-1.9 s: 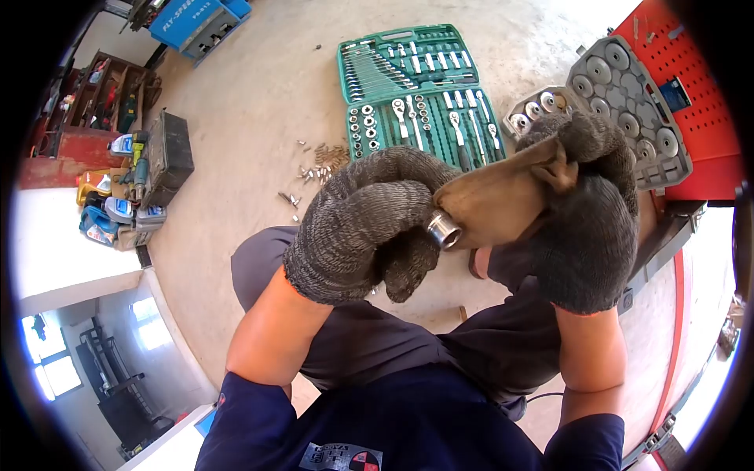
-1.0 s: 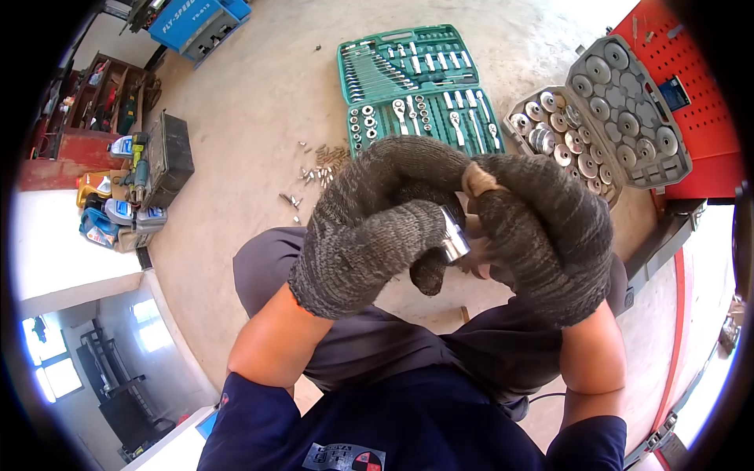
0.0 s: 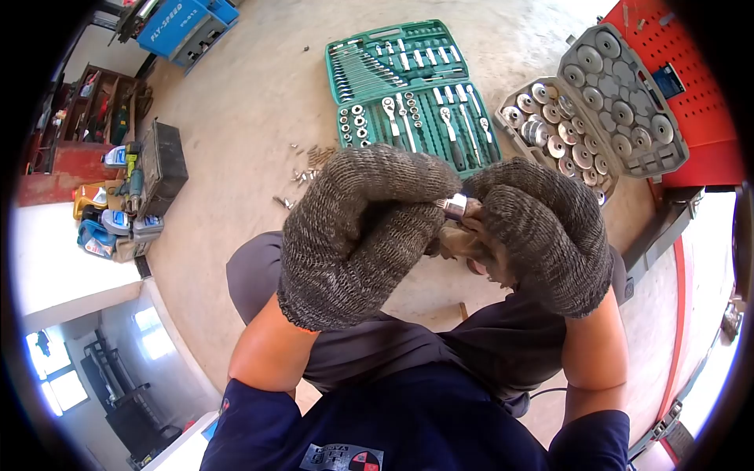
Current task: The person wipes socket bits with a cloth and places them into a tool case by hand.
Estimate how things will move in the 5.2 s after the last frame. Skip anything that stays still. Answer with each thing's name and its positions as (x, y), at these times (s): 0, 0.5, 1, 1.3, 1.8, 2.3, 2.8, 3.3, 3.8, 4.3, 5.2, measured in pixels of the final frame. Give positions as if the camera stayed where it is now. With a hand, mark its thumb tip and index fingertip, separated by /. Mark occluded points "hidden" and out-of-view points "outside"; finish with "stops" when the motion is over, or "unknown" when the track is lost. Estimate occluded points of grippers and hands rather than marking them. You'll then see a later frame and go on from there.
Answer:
brown cloth rag: (471, 240) (480, 217) (477, 258) (454, 248) (477, 262) (460, 253) (465, 247) (470, 240) (475, 234) (494, 221) (431, 259)
chrome socket: (452, 205) (448, 206) (450, 220) (423, 206) (455, 228) (415, 227) (426, 246) (453, 205) (445, 188) (491, 141) hidden
left hand: (424, 217)/(432, 179) (416, 192)/(419, 170) (426, 250)/(429, 221) (416, 224)/(409, 181) (418, 233)/(429, 208) (374, 232)/(385, 194) (397, 236)/(395, 198) (408, 216)/(406, 185) (421, 212)/(426, 155) (481, 233)/(506, 230) (436, 114)/(433, 103)
right hand: (469, 237)/(465, 198) (460, 238)/(464, 183) (463, 230)/(455, 164) (466, 230)/(457, 183) (457, 232)/(457, 191) (474, 244)/(459, 186) (427, 265)/(418, 200) (435, 228)/(442, 179) (454, 201)/(453, 171) (466, 163)/(470, 143) (429, 110)/(437, 113)

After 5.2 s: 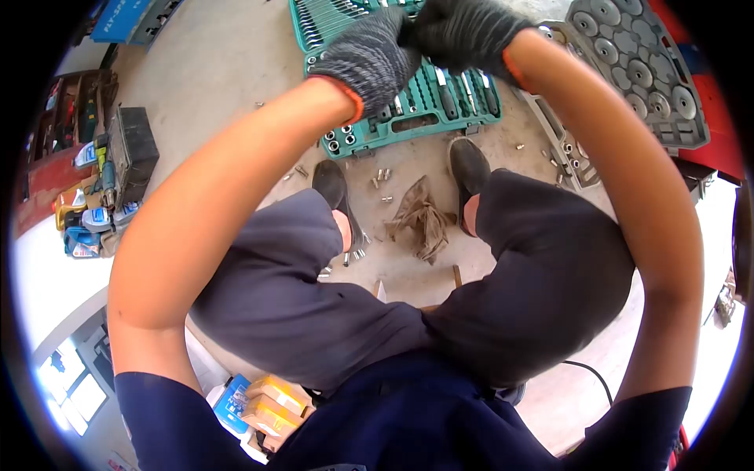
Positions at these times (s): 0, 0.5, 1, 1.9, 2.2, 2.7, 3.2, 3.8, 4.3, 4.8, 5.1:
brown cloth rag: (421, 219) (421, 219) (421, 219) (421, 219) (421, 219) (424, 231) (445, 241) (658, 195) (165, 162) (336, 162) (376, 141)
chrome socket: (386, 199) (386, 199) (386, 199) (386, 199) (394, 189) (412, 167) (441, 133) outside hidden hidden hidden
left hand: (415, 55)/(410, 41) (405, 118)/(408, 99) (411, 119)/(410, 102) (376, 182)/(363, 174) (392, 195)/(374, 187) (398, 199)/(389, 191) (444, 146)/(447, 136) (402, 439)/outside (217, 423)/(140, 115) (280, 178)/(264, 29) (392, 210)/(343, 96)
right hand: (402, 50)/(416, 53) (413, 99)/(413, 96) (409, 105)/(411, 99) (518, 159)/(519, 161) (468, 209)/(470, 214) (448, 260)/(450, 268) (575, 233)/(569, 231) (728, 201)/(712, 162) unknown

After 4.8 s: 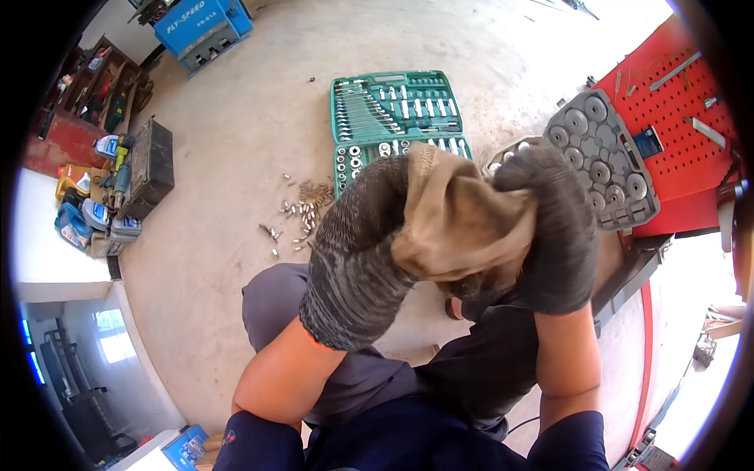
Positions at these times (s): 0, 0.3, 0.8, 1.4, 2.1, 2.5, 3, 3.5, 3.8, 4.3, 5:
brown cloth rag: (462, 221) (451, 221) (414, 210) (355, 119) (458, 174) (479, 174) (484, 179) (480, 229) (480, 231) (480, 232) (414, 273)
chrome socket: hidden hidden (457, 213) (458, 203) (459, 193) (465, 207) (467, 224) (458, 229) (447, 234) (451, 246) (467, 237)
left hand: (448, 221)/(446, 168) (451, 254)/(441, 198) (468, 233)/(456, 185) (413, 202)/(406, 158) (466, 210)/(461, 175) (464, 229)/(458, 188) (459, 228)/(450, 198) (423, 210)/(429, 196) (424, 202)/(430, 202) (440, 215)/(450, 205) (445, 230)/(456, 215)
right hand: (492, 216)/(509, 151) (475, 230)/(477, 173) (486, 212)/(477, 174) (487, 201)/(480, 172) (505, 205)/(497, 172) (478, 217)/(476, 187) (481, 213)/(473, 177) (475, 248)/(462, 203) (471, 235)/(455, 204) (467, 244)/(455, 205) (487, 257)/(478, 231)

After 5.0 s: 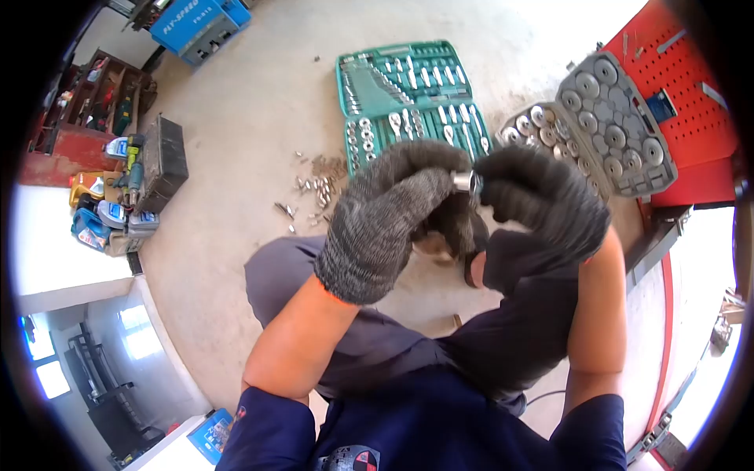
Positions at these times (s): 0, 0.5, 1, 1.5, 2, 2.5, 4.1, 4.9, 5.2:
chrome socket: (465, 181) (446, 102) hidden hidden hidden hidden hidden hidden hidden
left hand: (441, 175)/(453, 161) (439, 105)/(436, 108) (429, 158)/(421, 162) (426, 160)/(421, 159) (433, 172)/(427, 168) (477, 213)/(472, 198) (439, 202)/(435, 191) (439, 188)/(437, 181) (440, 188)/(439, 181)
right hand: (491, 206)/(481, 181) (439, 116)/(434, 102) (429, 162)/(425, 157) (453, 158)/(454, 150) (507, 257)/(509, 255) (592, 304)/(600, 304) (598, 318)/(606, 312) (628, 329)/(618, 314) (626, 327)/(617, 315)

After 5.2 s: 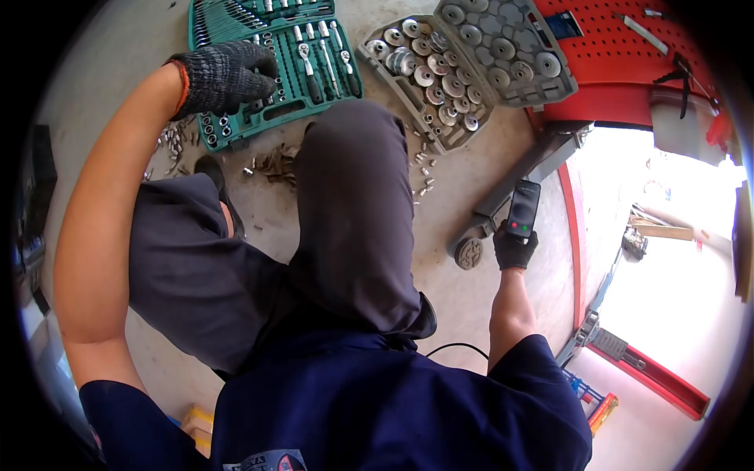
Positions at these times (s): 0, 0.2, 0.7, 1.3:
left hand: (268, 90)/(270, 85) (272, 89)/(273, 84) (272, 87)/(271, 78) (265, 49)/(275, 31)
right hand: (531, 231)/(518, 220) (530, 231)/(518, 222) (509, 231)/(515, 226) (497, 228)/(504, 225)

